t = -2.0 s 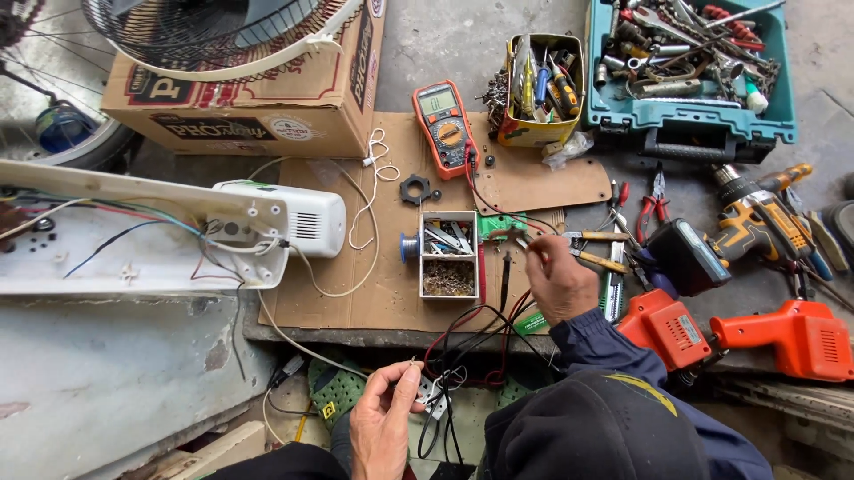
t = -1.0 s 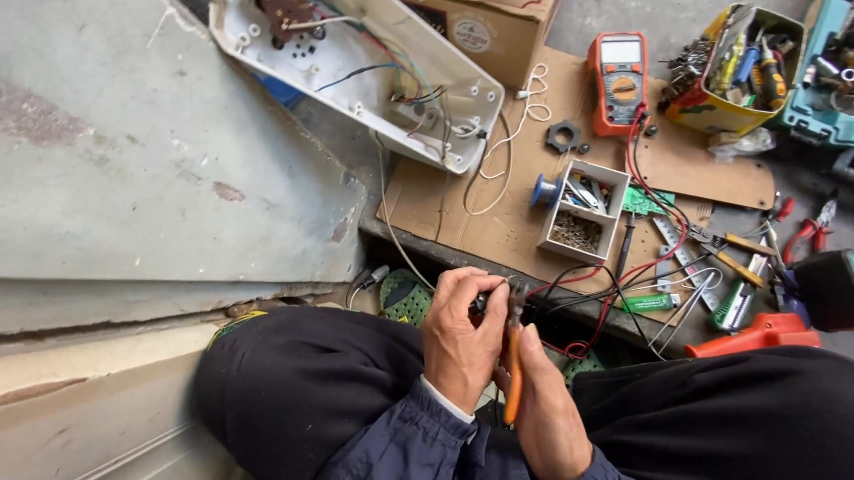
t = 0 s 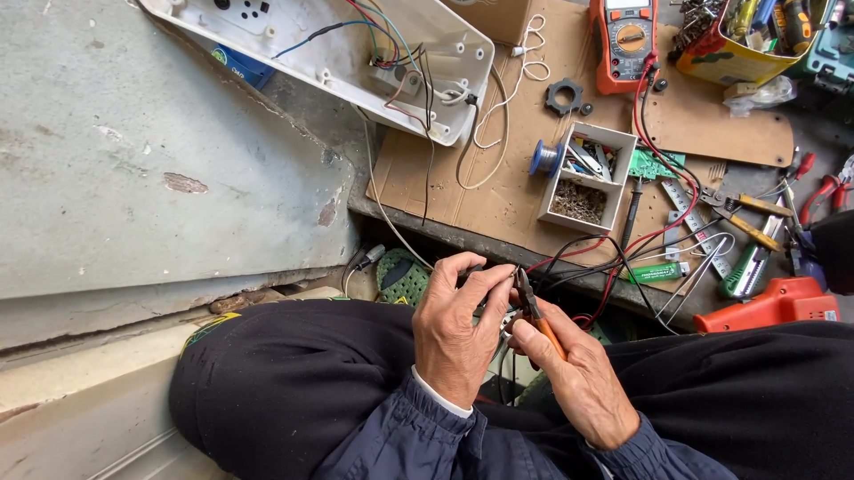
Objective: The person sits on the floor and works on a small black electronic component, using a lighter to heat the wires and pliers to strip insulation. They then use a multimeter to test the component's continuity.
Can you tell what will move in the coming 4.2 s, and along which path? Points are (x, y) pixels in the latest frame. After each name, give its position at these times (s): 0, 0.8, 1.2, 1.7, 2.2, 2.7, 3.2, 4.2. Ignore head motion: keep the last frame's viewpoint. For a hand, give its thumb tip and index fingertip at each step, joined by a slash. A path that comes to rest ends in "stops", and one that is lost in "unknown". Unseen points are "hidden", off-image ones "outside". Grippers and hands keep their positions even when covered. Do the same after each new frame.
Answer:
orange-handled cutting pliers: (535, 313) (541, 317) (542, 315) (547, 318) (547, 318) (548, 318) (595, 288) (576, 292)
small black switch with white pull cord: (474, 279) (474, 275) (475, 275) (478, 277) (481, 277) (481, 278) (477, 304) (493, 292)
left hand: (502, 277)/(508, 266) (505, 281)/(510, 269) (507, 281)/(511, 269) (512, 284)/(519, 273) (514, 286)/(519, 277) (514, 287)/(517, 276) (514, 292)/(514, 285) (530, 304)/(532, 295)
right hand: (519, 328)/(505, 294) (530, 327)/(511, 303) (532, 325)/(510, 313) (529, 323)/(539, 357) (527, 328)/(540, 347) (526, 322)/(542, 350) (565, 300)/(558, 287) (547, 299)/(544, 302)

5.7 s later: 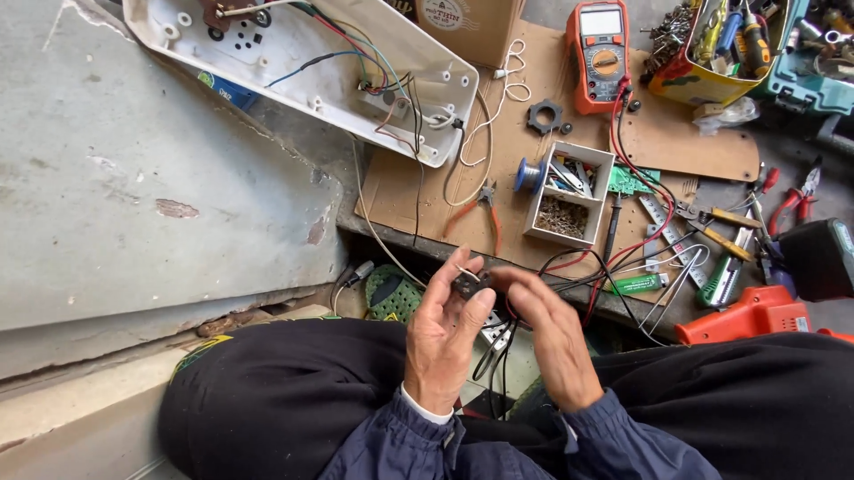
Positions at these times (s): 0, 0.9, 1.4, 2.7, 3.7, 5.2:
small black switch with white pull cord: (468, 284) (482, 290) stops
left hand: (487, 297)/(467, 252) (500, 304)/(471, 250) (513, 307)/(476, 258) (507, 305)/(484, 262) stops
right hand: (514, 289)/(489, 275) (500, 325)/(491, 297) (499, 324)/(485, 310) (489, 346)/(471, 344) (487, 338)/(465, 324) (485, 353)/(472, 358)

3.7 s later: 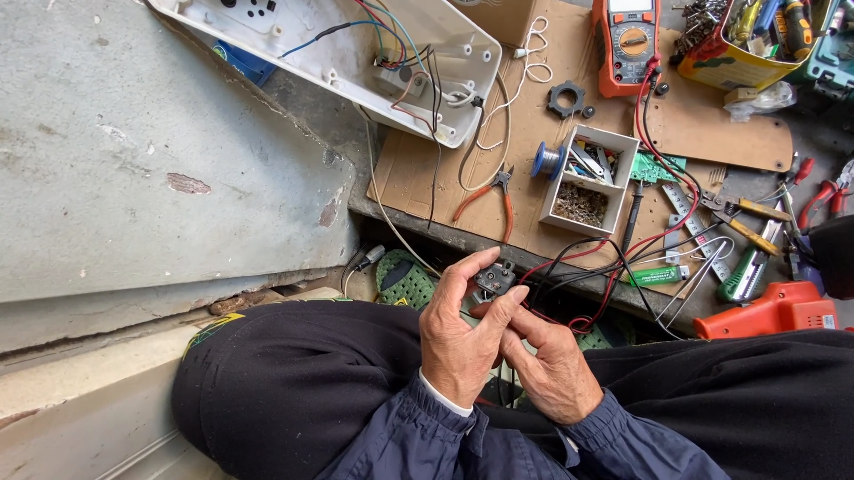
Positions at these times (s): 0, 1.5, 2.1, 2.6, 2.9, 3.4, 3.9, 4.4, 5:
small black switch with white pull cord: (495, 279) (496, 281) (501, 283) (501, 282) (502, 285) (502, 286) (503, 282) (510, 284) (514, 284)
left hand: (520, 288)/(495, 255) (520, 294)/(495, 251) (521, 295)/(497, 251) (519, 292)/(501, 251) (521, 292)/(505, 252) (513, 294)/(503, 252) (524, 295)/(503, 253) (527, 294)/(513, 271) (536, 301)/(517, 291)
right hand: (495, 326)/(473, 311) (493, 341)/(480, 345) (530, 306)/(523, 281) (555, 314)/(556, 288) (553, 319)/(562, 297) (553, 320)/(557, 300) (513, 322)/(514, 284) (519, 316)/(522, 284) (527, 312)/(525, 283)

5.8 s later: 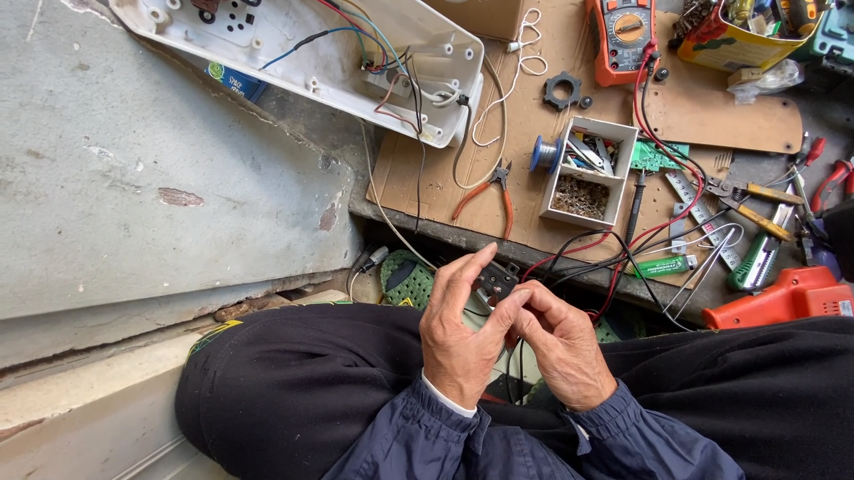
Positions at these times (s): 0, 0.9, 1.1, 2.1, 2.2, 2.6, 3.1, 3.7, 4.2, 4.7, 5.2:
small black switch with white pull cord: (496, 283) (484, 280) stops
left hand: (522, 289)/(491, 248) (507, 293)/(479, 262) (505, 292)/(478, 260) (506, 288)/(479, 258) (506, 289)/(478, 260) (502, 285)/(477, 256) (504, 283)/(478, 251) stops
right hand: (510, 305)/(505, 320) (504, 305)/(492, 318) (499, 304)/(490, 326) (501, 312)/(487, 319) (500, 312)/(486, 316) (498, 316)/(476, 306) (496, 324)/(473, 307) (496, 322)/(471, 302) (498, 344)/(503, 367) (499, 337)/(501, 361) (483, 336)/(486, 364)

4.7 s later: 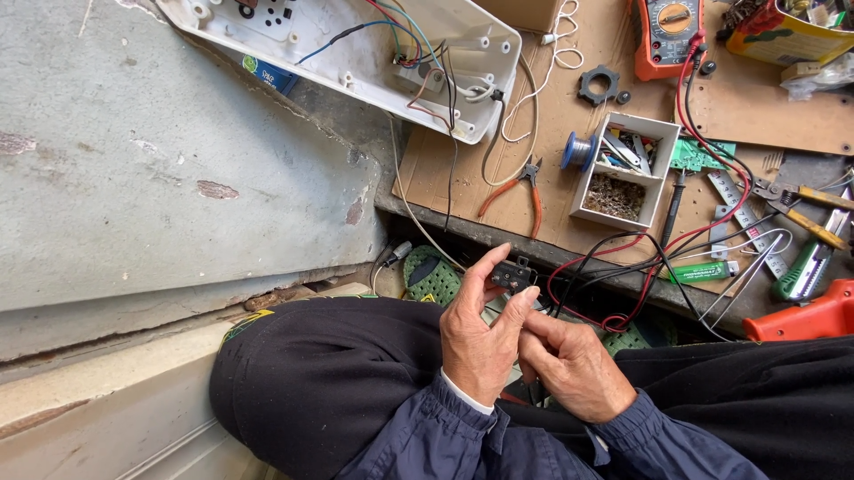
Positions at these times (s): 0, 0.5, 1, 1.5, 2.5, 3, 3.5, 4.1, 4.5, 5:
small black switch with white pull cord: (512, 276) (510, 275) (508, 275) (507, 272) (488, 263) (498, 264) (524, 281) (517, 314) (522, 313) (524, 311)
left hand: (530, 290)/(508, 249) (529, 289)/(507, 248) (527, 288)/(508, 248) (526, 287)/(506, 246) (462, 260)/(502, 245) (479, 263)/(503, 248) (522, 303)/(509, 269) (526, 341)/(512, 290) stops
right hand: (524, 339)/(526, 364) (508, 338)/(510, 366) (515, 363)/(519, 383) (515, 356)/(510, 374) (514, 352)/(494, 348) (513, 345)/(499, 346) (539, 324)/(543, 292) (538, 341)/(530, 317) (546, 340)/(528, 317) (543, 336)/(524, 317)

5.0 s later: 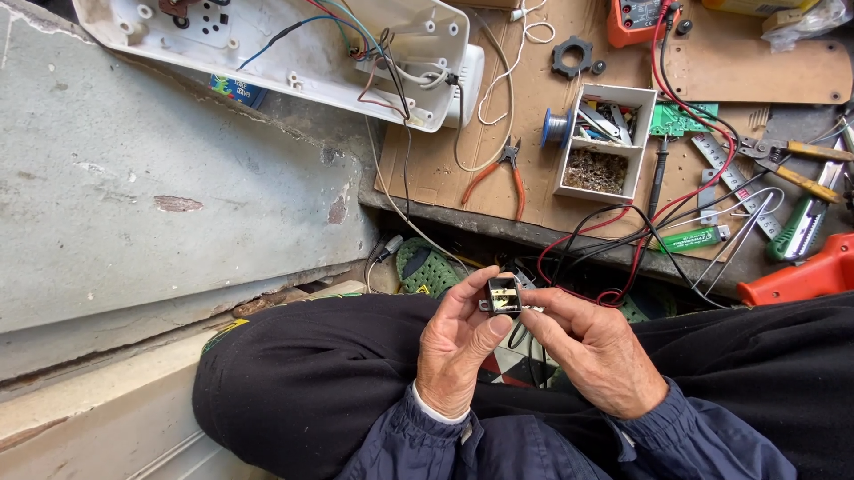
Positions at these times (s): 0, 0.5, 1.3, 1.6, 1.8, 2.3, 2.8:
small black switch with white pull cord: (503, 296) (502, 295) (473, 285) (470, 286) (473, 288) (476, 286) (465, 236)
left hand: (506, 322)/(494, 273) (503, 319)/(496, 269) (445, 289)/(470, 257) (443, 288)/(466, 258) (444, 285)/(470, 255) (445, 282)/(472, 258) (472, 246)/(461, 213)
right hand: (525, 319)/(506, 302) (536, 318)/(514, 306) (484, 345)/(474, 344) (478, 364)/(473, 361) (480, 364)/(471, 362) (483, 351)/(478, 358) (511, 311)/(511, 278)

